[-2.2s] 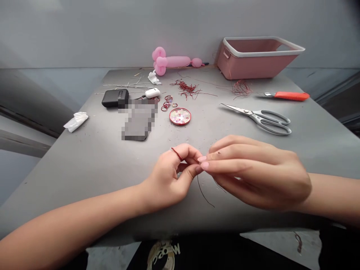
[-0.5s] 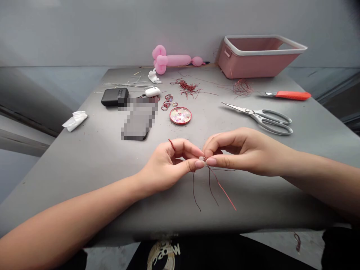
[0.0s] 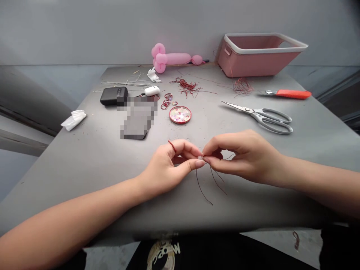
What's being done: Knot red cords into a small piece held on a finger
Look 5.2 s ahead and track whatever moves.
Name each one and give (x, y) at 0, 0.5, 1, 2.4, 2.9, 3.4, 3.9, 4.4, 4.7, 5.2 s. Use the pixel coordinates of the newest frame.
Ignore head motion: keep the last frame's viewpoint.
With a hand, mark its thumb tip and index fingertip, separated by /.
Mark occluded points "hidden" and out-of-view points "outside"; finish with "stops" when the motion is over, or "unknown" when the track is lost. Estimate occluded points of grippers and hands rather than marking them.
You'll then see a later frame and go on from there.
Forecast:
red knotted cord piece with a pale bead: (202, 159) (202, 150) (203, 158) (210, 174) (207, 168) (206, 165) (200, 151) (201, 154) (201, 153) (207, 161)
left hand: (210, 166)/(200, 158) (208, 157)/(198, 151) (212, 161)/(200, 157) (216, 182)/(195, 169) (212, 172)/(199, 160) (214, 171)/(201, 154) (203, 152)/(198, 149) (202, 154)/(194, 152) (206, 155)/(193, 153) (217, 176)/(206, 162)
right hand: (206, 159)/(211, 165) (204, 153)/(202, 158) (203, 161)/(205, 166) (199, 160)/(211, 174) (202, 160)/(205, 161) (207, 158)/(206, 163) (208, 151)/(203, 154) (211, 149)/(206, 158) (210, 150)/(204, 156) (208, 160)/(208, 166)

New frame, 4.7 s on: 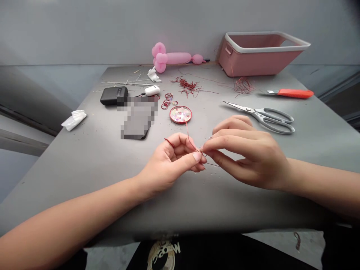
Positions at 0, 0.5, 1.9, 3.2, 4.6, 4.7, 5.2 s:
red knotted cord piece with a pale bead: (201, 153) (208, 161) (206, 160) (204, 157) (202, 153) stops
left hand: (207, 155)/(194, 153) (218, 176)/(206, 162) (213, 178)/(202, 160) (205, 160)/(203, 159) (204, 161)/(200, 161) (204, 162)/(200, 160) (201, 154)/(197, 152)
right hand: (211, 150)/(205, 156) (209, 160)/(209, 166) (220, 163)/(221, 174) (207, 157)/(207, 161) (201, 153)/(206, 152) (201, 155)/(204, 153) (214, 151)/(205, 150)

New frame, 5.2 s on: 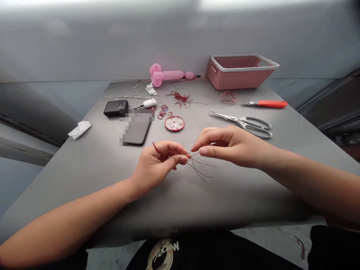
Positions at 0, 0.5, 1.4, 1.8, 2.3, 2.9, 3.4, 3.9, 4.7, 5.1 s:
red knotted cord piece with a pale bead: (189, 157) (190, 159) (190, 156) (190, 157) (194, 165) (192, 161) (199, 178) (192, 170) (192, 163) (190, 161)
left hand: (188, 156)/(186, 155) (194, 168)/(186, 158) (190, 155)/(185, 154) (191, 157)/(184, 156) (196, 165)/(192, 162) (199, 160)/(189, 162) (202, 183)/(200, 185) (191, 171)/(197, 171) (192, 166)/(194, 167) (191, 163)/(193, 164)
right hand: (197, 152)/(192, 153) (192, 162)/(193, 162) (190, 156)/(189, 158) (190, 164)/(188, 161) (197, 166)/(199, 169) (196, 155)/(193, 158) (202, 166)/(202, 174) (204, 164)/(202, 175) (201, 168)/(199, 175) (200, 169)/(195, 172)

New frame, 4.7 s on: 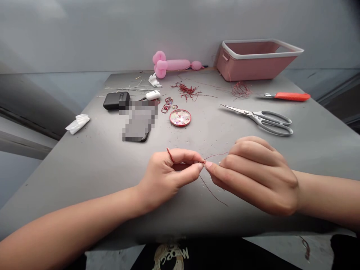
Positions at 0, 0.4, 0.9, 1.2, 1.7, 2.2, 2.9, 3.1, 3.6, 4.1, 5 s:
red knotted cord piece with a pale bead: (203, 164) (200, 161) (193, 152) (195, 150) (205, 165) (201, 160) (202, 158) (203, 160) (206, 166) (204, 165) (208, 165)
left hand: (204, 167)/(205, 168) (202, 163)/(203, 165) (198, 151)/(194, 151) (198, 149)/(197, 147) (205, 164)/(202, 162) (205, 161)/(197, 158) (208, 157)/(194, 158) (211, 159)/(195, 160) (213, 167)/(201, 166) (209, 162)/(204, 165) (212, 173)/(208, 166)
right hand: (214, 170)/(212, 178) (213, 171)/(207, 174) (204, 157)/(202, 160) (207, 152)/(202, 155) (207, 171)/(211, 173) (207, 157)/(210, 165) (206, 162)/(204, 163) (204, 166)/(206, 165) (211, 162)/(216, 168) (209, 162)/(209, 168) (225, 159)/(218, 170)

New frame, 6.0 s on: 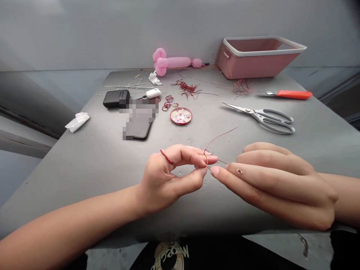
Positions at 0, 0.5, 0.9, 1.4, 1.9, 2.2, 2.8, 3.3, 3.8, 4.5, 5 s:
red knotted cord piece with a pale bead: (207, 166) (204, 157) (200, 150) (201, 148) (202, 154) (202, 157) (201, 157) (202, 157) (200, 156) (202, 153) (207, 159)
left hand: (206, 173)/(205, 171) (203, 163)/(204, 159) (201, 153)/(201, 144) (201, 147)/(197, 139) (205, 152)/(194, 154) (205, 153)/(196, 151) (200, 158)/(201, 155) (202, 157)/(204, 155) (204, 153)/(195, 150) (208, 151)/(196, 152) (214, 155)/(201, 157)
right hand: (230, 176)/(219, 186) (218, 159)/(211, 171) (212, 154)/(206, 160) (207, 151)/(202, 149) (204, 164)/(207, 157) (201, 162)/(199, 160) (202, 163)/(205, 166) (202, 170)/(207, 166) (202, 156)/(206, 160) (205, 152)/(202, 158) (204, 164)/(210, 162)

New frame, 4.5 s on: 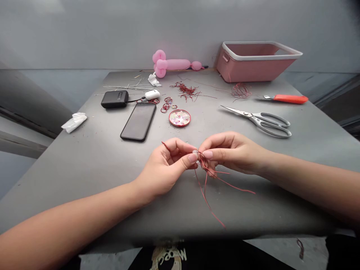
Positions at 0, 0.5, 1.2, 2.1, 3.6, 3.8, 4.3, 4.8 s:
red knotted cord piece with a pale bead: (200, 156) (205, 163) (205, 165) (202, 163) (194, 147) (193, 151) (197, 153) (194, 147)
left hand: (206, 155)/(194, 155) (212, 159)/(199, 160) (210, 168)/(206, 176) (201, 167)/(204, 168) (189, 153)/(199, 151) (194, 149)/(197, 154) (194, 152)/(190, 141) (198, 152)/(190, 146)
right hand: (203, 156)/(200, 161) (202, 167)/(208, 166) (209, 160)/(210, 166) (209, 134)/(210, 139) (206, 157)/(197, 158) (204, 152)/(196, 159) (199, 157)/(199, 155) (198, 154)/(197, 150)

